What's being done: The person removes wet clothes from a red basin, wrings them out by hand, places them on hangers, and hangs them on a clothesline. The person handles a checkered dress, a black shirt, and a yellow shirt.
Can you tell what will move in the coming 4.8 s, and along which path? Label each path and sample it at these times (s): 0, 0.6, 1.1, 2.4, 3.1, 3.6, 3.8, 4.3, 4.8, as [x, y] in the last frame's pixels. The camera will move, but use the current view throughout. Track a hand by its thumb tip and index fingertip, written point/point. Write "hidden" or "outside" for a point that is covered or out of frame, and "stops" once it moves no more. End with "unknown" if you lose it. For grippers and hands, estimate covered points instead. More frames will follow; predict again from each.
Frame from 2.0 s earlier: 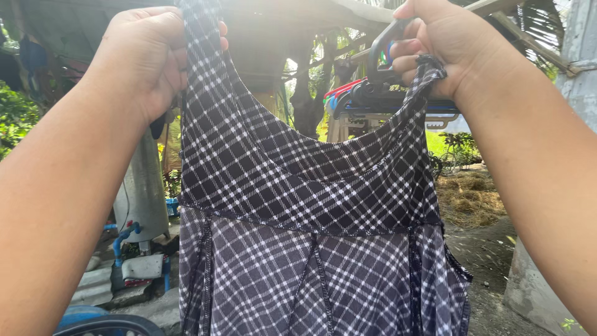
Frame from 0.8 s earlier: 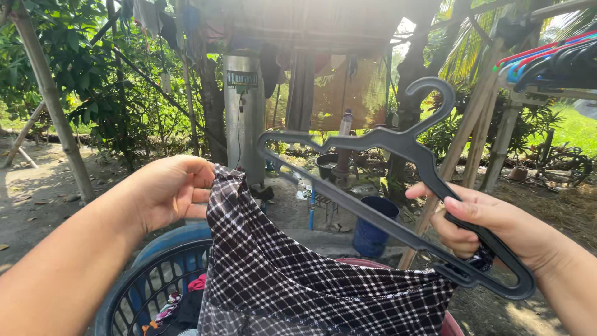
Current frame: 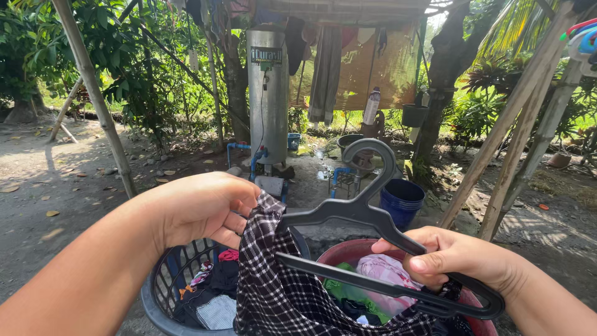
black and white checkered dress: [298, 308] [301, 314] [320, 326] [318, 321] [305, 318] [299, 313] [292, 313] [299, 314] [330, 309]
black plastic hanger: [353, 233] [360, 222] [359, 231] [293, 220] [301, 229] [301, 212] [303, 203] [315, 207] [347, 200]
left hand: [256, 197]/[263, 209] [274, 216]/[268, 185] [311, 234]/[308, 213] [239, 232]/[249, 213] [246, 245]/[251, 228] [252, 227]/[247, 209] [251, 219]/[246, 199] [264, 217]/[256, 198] [252, 229]/[251, 213]
right hand: [417, 264]/[382, 250] [434, 260]/[391, 244] [434, 248]/[394, 244] [440, 220]/[416, 222] [401, 201]/[373, 200] [381, 227]/[369, 214] [386, 223]/[377, 212] [366, 234]/[364, 224] [391, 223]/[387, 210]

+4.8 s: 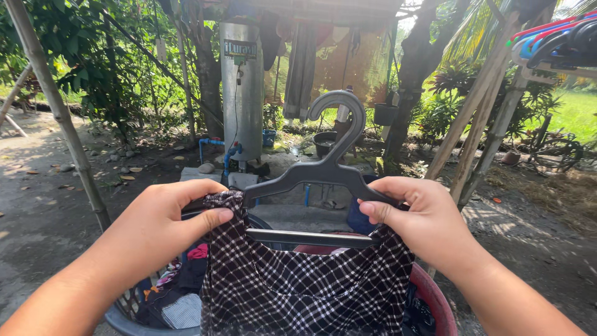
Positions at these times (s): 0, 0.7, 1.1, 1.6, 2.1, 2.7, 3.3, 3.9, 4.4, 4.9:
black and white checkered dress: [306, 297] [351, 288] [373, 257] [430, 265] [429, 275] [415, 277] [466, 264] outside outside outside
black plastic hanger: [322, 189] [383, 171] [423, 122] [461, 145] [460, 152] [433, 142] outside hidden outside outside
left hand: [226, 221]/[225, 205] [287, 189]/[277, 182] [314, 144]/[306, 134] [358, 148]/[360, 143] [406, 163]/[400, 163] [437, 151]/[442, 164] [563, 99]/[570, 131] outside outside outside
right hand: [364, 211]/[360, 199] [428, 200]/[424, 189] [469, 154]/[470, 138] [506, 182]/[490, 179] [477, 176]/[469, 178] [473, 152]/[460, 168] [583, 72]/[550, 88] outside outside outside

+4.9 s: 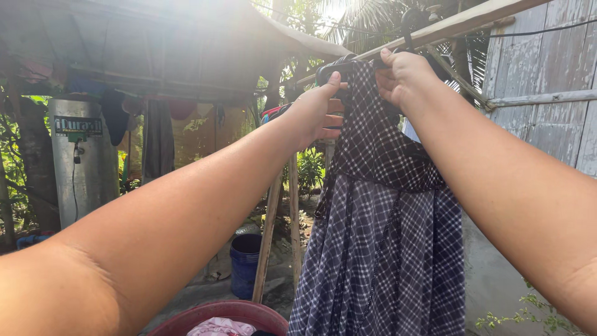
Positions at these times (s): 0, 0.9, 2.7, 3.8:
black and white checkered dress: [384, 210] [396, 275] hidden hidden
black plastic hanger: [401, 70] [402, 102] hidden hidden
left hand: [336, 75]/[347, 87] [324, 203]/[332, 210] outside outside
right hand: [385, 50]/[384, 59] [366, 195]/[376, 187] outside outside

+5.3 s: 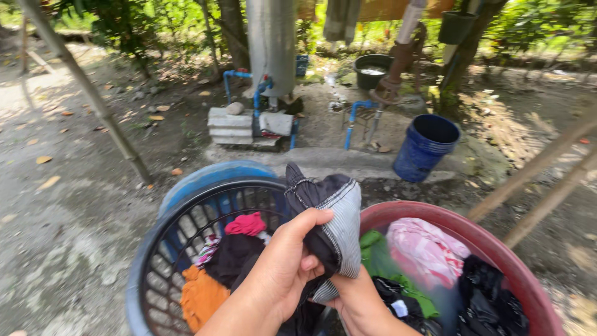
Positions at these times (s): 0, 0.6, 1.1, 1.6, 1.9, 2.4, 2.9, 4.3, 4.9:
dark garment with striped panel: [331, 229] [449, 213] [429, 277] [418, 262] [408, 264] [399, 267] [394, 267] [398, 265] [407, 263]
left hand: [325, 212]/[325, 230] [426, 192]/[417, 207] [395, 253]/[379, 249] [410, 287]/[400, 250] [405, 298]/[397, 262] [399, 302]/[389, 271] [398, 300]/[386, 276] [410, 294]/[409, 276] [422, 305]/[425, 286]
right hand: [323, 266]/[319, 255] [459, 237]/[455, 230] [458, 304]/[464, 280] [419, 306]/[422, 271] [413, 315]/[411, 280] [404, 314]/[402, 287] [404, 314]/[401, 287] [416, 314]/[416, 288] [452, 308]/[452, 289]

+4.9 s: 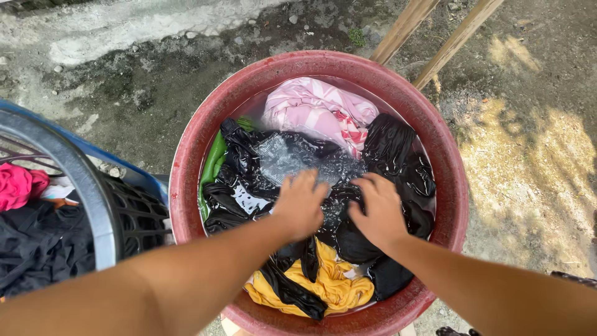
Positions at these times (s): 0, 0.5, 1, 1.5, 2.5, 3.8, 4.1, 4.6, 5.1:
black shirt: [354, 238] [360, 236] [360, 253] [357, 255] [321, 235] [357, 270] [370, 221] [339, 225] [335, 222]
left hand: [318, 213]/[324, 186] [334, 291]/[348, 253] [333, 275]/[327, 246] [329, 240]/[322, 242] [293, 261]/[284, 222] [314, 243]/[275, 230] [362, 237]/[332, 229] [255, 144]/[250, 132] [237, 92]/[243, 105]
right hand: [354, 208]/[356, 184] [369, 289]/[375, 238] [396, 251]/[378, 237] [419, 243]/[416, 238] [359, 273]/[355, 245] [405, 140]/[375, 138] [436, 89]/[410, 102] [475, 167]/[461, 126] [470, 149]/[443, 144]

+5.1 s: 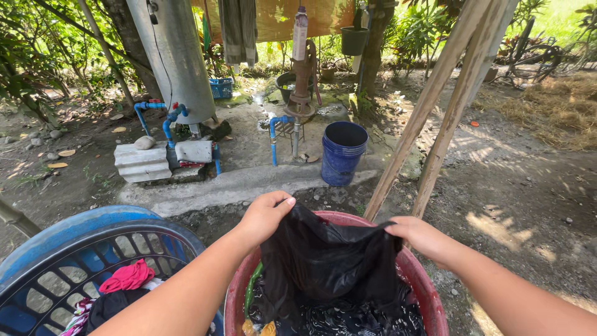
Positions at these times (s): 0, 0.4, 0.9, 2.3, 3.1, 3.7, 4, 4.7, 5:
black shirt: [328, 261] [321, 260] [318, 246] [319, 216] [345, 230] [316, 225] [307, 234] [324, 244] [317, 249]
left hand: [294, 201]/[294, 207] [320, 181]/[320, 195] [272, 220]/[265, 206] [289, 283]/[275, 239] [298, 219]/[308, 226] [319, 185]/[322, 179] [319, 189]/[320, 181] [345, 193]/[338, 162] [346, 188]/[337, 180]
right hand: [387, 232]/[380, 234] [344, 251]/[348, 247] [371, 223]/[380, 217] [331, 141]/[327, 131] [447, 180]/[444, 175] [380, 234]/[377, 219] [311, 229]/[320, 180] [324, 207]/[316, 194] [312, 208]/[306, 193]

